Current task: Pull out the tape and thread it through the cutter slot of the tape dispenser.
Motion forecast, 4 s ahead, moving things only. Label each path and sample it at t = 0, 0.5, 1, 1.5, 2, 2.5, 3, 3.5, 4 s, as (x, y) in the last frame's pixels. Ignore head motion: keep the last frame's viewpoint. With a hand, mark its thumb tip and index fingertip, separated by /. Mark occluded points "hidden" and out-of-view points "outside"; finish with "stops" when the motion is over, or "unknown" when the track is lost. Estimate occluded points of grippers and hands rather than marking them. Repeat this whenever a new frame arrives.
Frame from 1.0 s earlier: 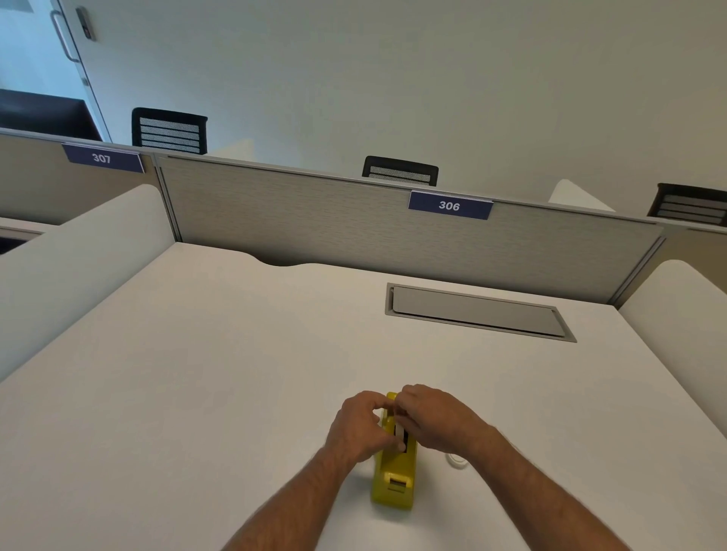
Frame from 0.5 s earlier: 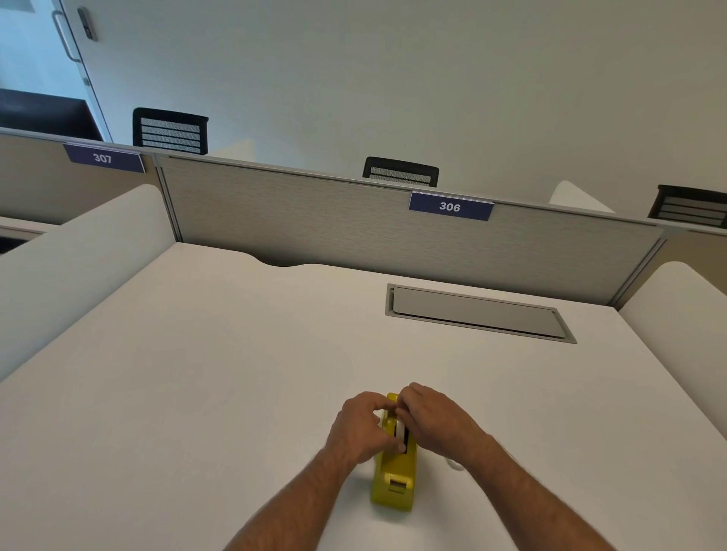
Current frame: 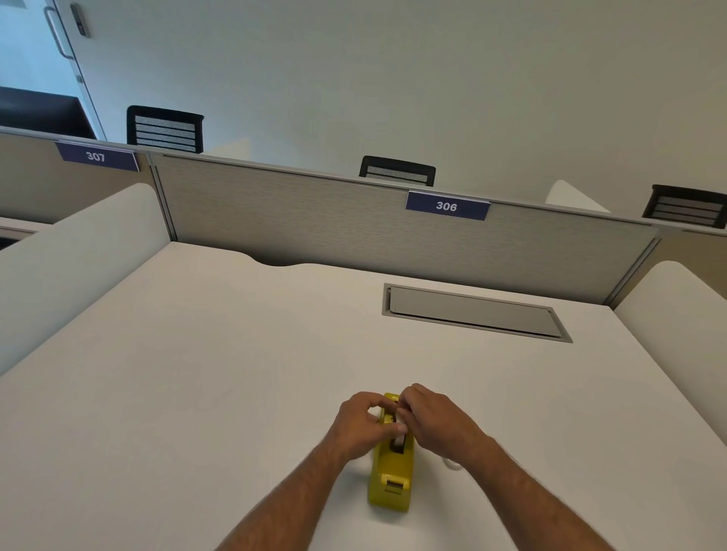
left hand: (410, 432)/(398, 408) (408, 442)/(403, 409) (409, 453)/(401, 413) (411, 438)/(404, 412) (405, 451)/(395, 402) (395, 462)/(393, 402) stops
right hand: (399, 405)/(403, 407) (397, 403)/(402, 402) (404, 394)/(407, 393) (406, 403)/(408, 397) (401, 427)/(403, 425) (392, 459)/(398, 449) (393, 476)/(396, 471) (389, 500)/(394, 495) (395, 509)/(397, 516)

